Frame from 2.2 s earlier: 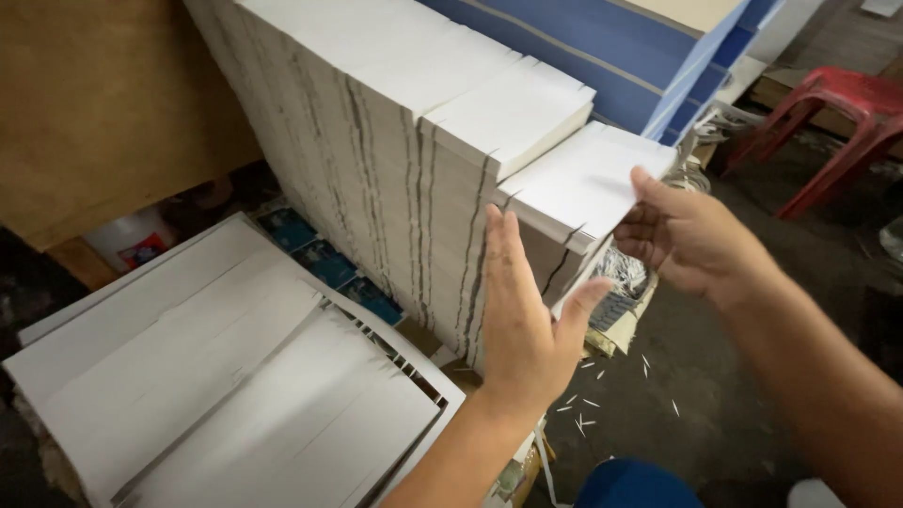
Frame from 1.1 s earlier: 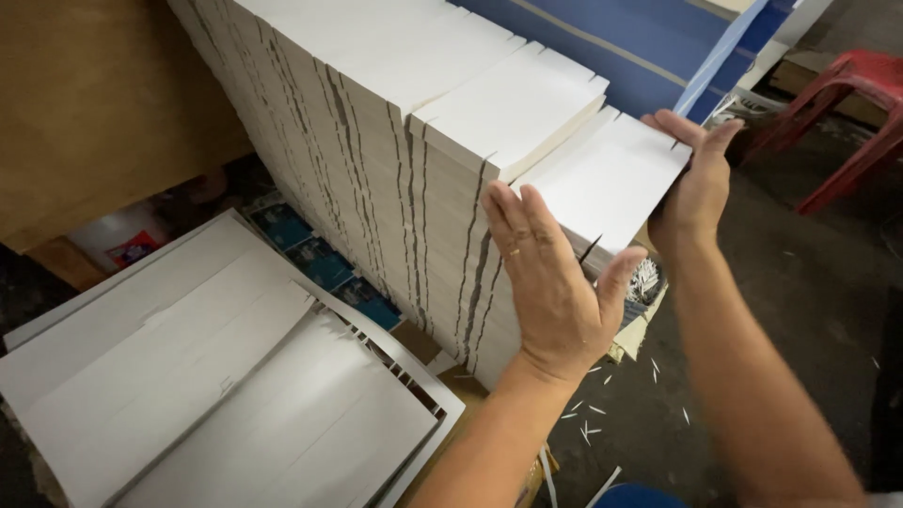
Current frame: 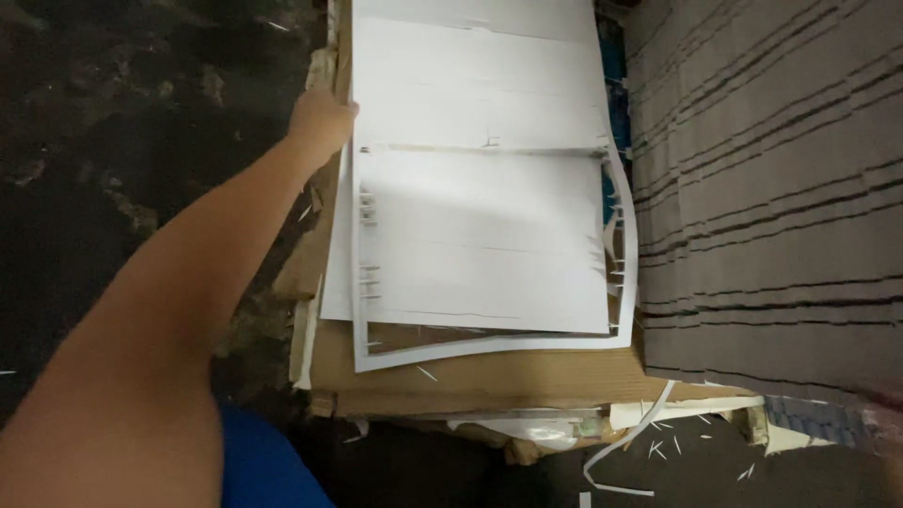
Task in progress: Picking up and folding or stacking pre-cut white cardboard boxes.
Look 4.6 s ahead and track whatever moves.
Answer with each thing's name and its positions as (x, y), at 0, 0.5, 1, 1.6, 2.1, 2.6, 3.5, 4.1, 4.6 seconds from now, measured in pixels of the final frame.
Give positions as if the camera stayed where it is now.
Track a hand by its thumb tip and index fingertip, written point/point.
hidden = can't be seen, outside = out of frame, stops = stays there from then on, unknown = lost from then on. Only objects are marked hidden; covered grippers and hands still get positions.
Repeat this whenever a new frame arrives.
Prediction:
stack of large pre-cut white cardboard sheets: (477, 73) (489, 83) (497, 89) (510, 90) (513, 141) (499, 170) (513, 166) (500, 162) (493, 159)
left hand: (358, 112)/(340, 109) (391, 114)/(367, 120) (378, 121)/(354, 130) (387, 110)/(368, 121) (380, 170)/(369, 182) (368, 180)/(357, 184) (574, 245)/(594, 246) (555, 243)/(570, 238) (566, 242)/(582, 238)
right hand: (835, 409)/(829, 372) (588, 251)/(595, 228) (623, 144)/(614, 169) (618, 146)/(632, 161) (623, 215)/(628, 233) (621, 241)/(606, 259) (645, 231)/(605, 251) (631, 201)/(597, 221) (645, 211)/(616, 251)

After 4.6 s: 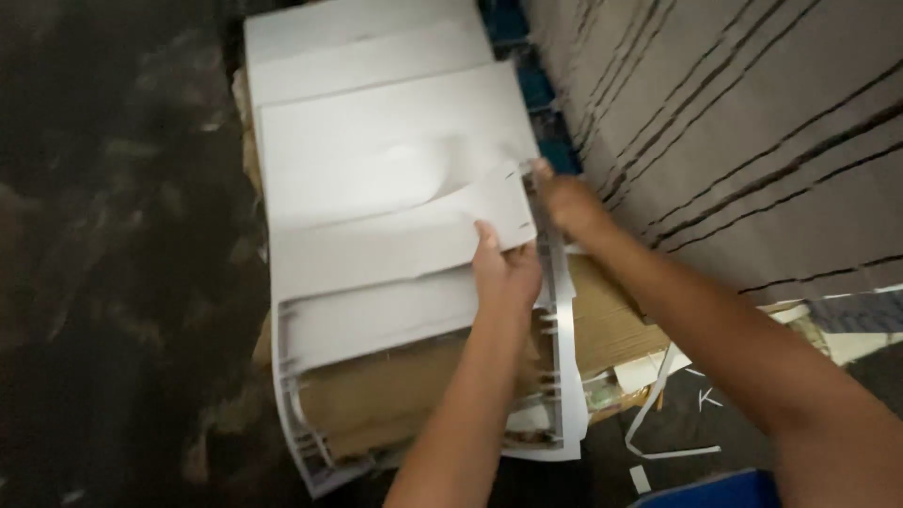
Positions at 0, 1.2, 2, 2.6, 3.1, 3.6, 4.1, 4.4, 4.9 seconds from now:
bundle of slotted white cardboard blanks: (470, 223) (458, 213) (549, 168) (449, 203) (469, 220) (470, 230) (455, 201) (477, 222) (646, 295)
left hand: (477, 221)/(496, 210) (393, 220)/(381, 195) (387, 216)/(375, 191) (409, 209)/(417, 194) (463, 235)/(447, 205) (462, 240)/(461, 219) (461, 214)/(456, 201) (484, 241)/(483, 223) (625, 303)/(623, 269)
right hand: (547, 161)/(546, 209) (486, 197)/(495, 195) (565, 154)/(567, 157) (501, 230)/(501, 221) (487, 241)/(481, 216) (511, 185)/(503, 197) (739, 363)/(718, 355) outside (735, 386)/(749, 273)

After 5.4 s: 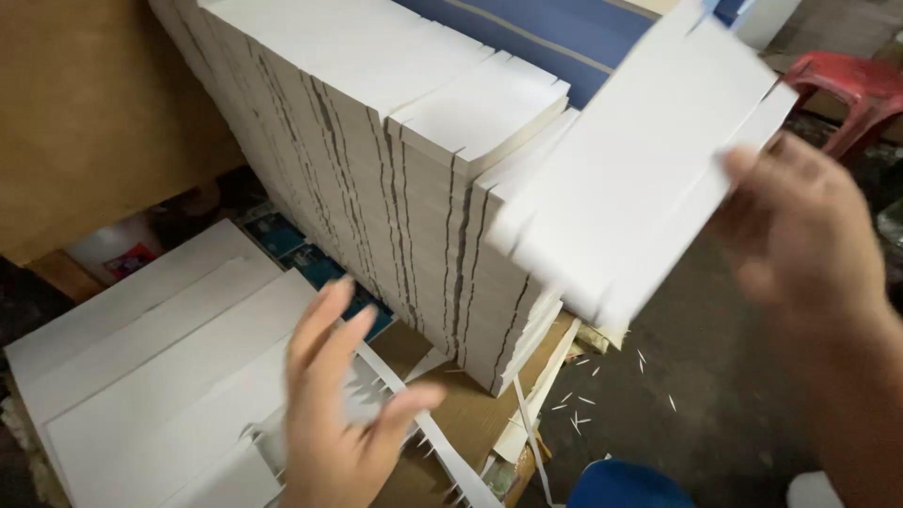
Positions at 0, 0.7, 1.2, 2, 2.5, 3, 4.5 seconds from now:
stack of large pre-cut white cardboard sheets: (181, 392) (181, 392) (181, 392) (181, 392) (181, 392) (181, 392) (202, 390)
bundle of slotted white cardboard blanks: (642, 167) (556, 176) (552, 180) (566, 179) (585, 156) hidden hidden
left hand: (435, 395)/(356, 315) (589, 277)/(487, 221) (582, 266)/(497, 219) (588, 256)/(501, 218) (607, 244)/(507, 221) (68, 487)/(7, 504) outside
right hand: (728, 158)/(712, 143) (633, 182)/(649, 155) (627, 181)/(620, 134) (640, 174)/(626, 129) (628, 166)/(615, 127) (507, 351)/(488, 331) (197, 474)/(221, 470)

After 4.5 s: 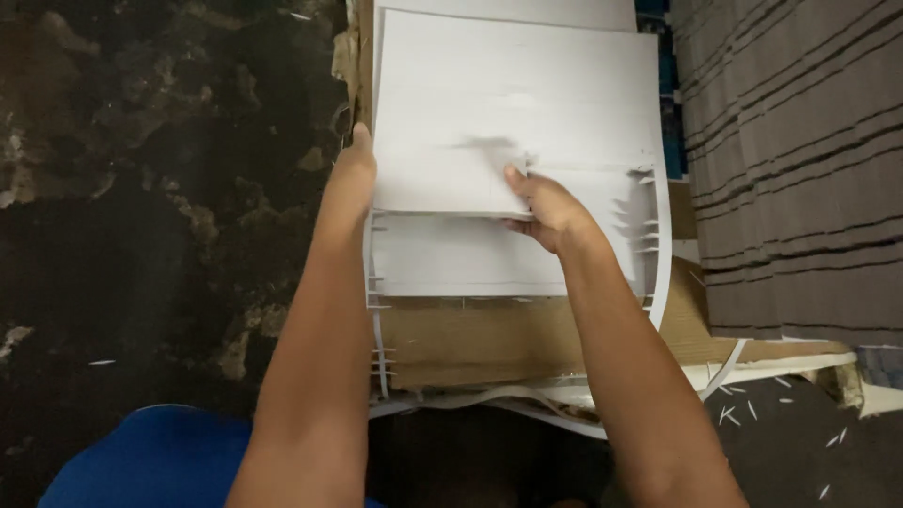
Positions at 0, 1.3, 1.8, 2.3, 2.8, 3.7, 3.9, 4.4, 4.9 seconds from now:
bundle of slotted white cardboard blanks: (451, 181) (453, 177) (534, 213) (537, 193) (525, 180) (558, 191) (557, 186) (537, 208) (543, 215)
left hand: (364, 126)/(370, 159) (366, 127)/(372, 157) (390, 131)/(354, 129) (510, 192)/(514, 165) (512, 190)/(509, 151) (545, 185)/(544, 157) (543, 183)/(540, 157) (542, 190)/(532, 172) (538, 211)/(533, 185)
right hand: (506, 165)/(499, 178) (502, 159)/(508, 180) (575, 178)/(590, 181) (598, 190)/(606, 117) (525, 193)/(544, 162) (674, 147)/(646, 153) (668, 158)/(637, 174) (629, 165)/(603, 192) (600, 176)/(583, 182)

